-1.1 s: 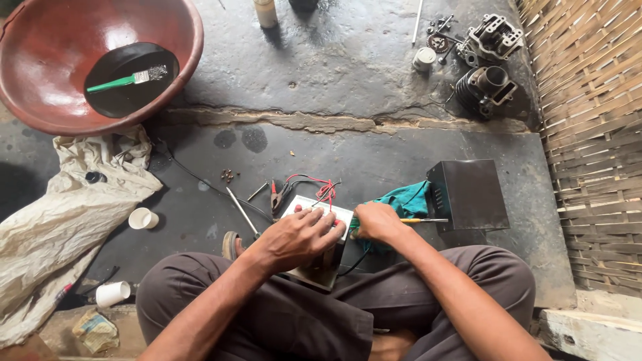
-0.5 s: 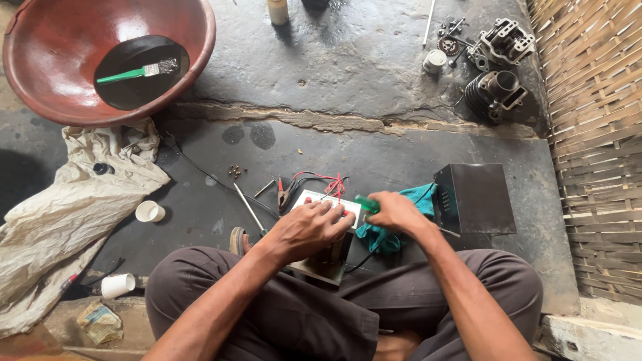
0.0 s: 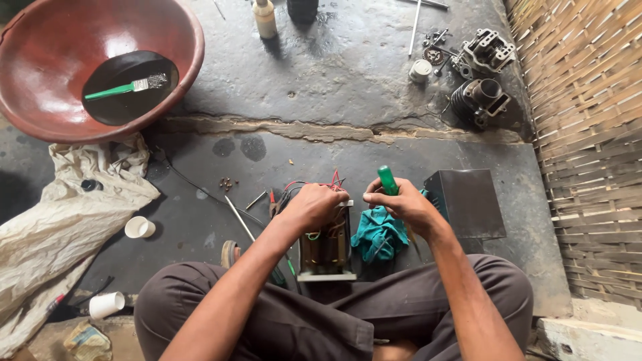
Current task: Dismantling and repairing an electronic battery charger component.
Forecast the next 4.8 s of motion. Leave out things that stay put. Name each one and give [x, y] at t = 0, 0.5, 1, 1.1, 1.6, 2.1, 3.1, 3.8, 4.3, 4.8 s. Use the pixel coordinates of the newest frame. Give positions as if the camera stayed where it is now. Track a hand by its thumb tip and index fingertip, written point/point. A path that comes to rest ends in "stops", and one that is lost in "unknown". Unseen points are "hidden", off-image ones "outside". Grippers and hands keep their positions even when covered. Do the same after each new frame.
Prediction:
open battery charger with white panels: [325, 241] [334, 251] [334, 251] [334, 251] [334, 251] [334, 251] [334, 251] [343, 245] stops
green-handled screwdriver with yellow shaft sleeve: [396, 201] [397, 202] [391, 202] [393, 201] [393, 200] [397, 193] [406, 185] [407, 177] [408, 171] [407, 171]
small metal screw: hidden [365, 201] [357, 198] [357, 197] [360, 189] hidden hidden [254, 187] stops
left hand: [337, 206]/[339, 202] [346, 217]/[351, 197] [357, 193]/[358, 193] [357, 192]/[358, 194] [355, 187]/[358, 187] [251, 163]/[249, 159] [249, 178]/[246, 170] [344, 275]/[355, 227] [343, 274]/[353, 231] [341, 273]/[349, 234]
right hand: [366, 198]/[366, 196] [368, 205]/[367, 201] [361, 203]/[361, 197] [361, 202]/[362, 197] [364, 193]/[363, 187] [369, 183]/[370, 181] [401, 166]/[390, 160] [399, 160]/[389, 154] stops

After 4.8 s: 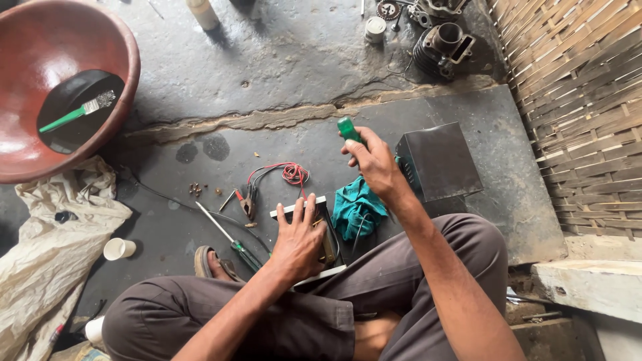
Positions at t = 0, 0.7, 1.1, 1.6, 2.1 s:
open battery charger with white panels: [308, 240] [304, 214] [290, 218] stops
green-handled screwdriver with yellow shaft sleeve: [361, 152] [364, 159] [343, 194] [341, 198] [330, 208]
left hand: [317, 267]/[319, 226] [319, 234]/[321, 192] [333, 220]/[340, 206] [331, 220]/[337, 209] [326, 224]/[332, 216]
right hand: [350, 141]/[343, 137] [364, 147]/[372, 125] [327, 194]/[346, 162] [325, 199]/[342, 170] [320, 206]/[323, 188]

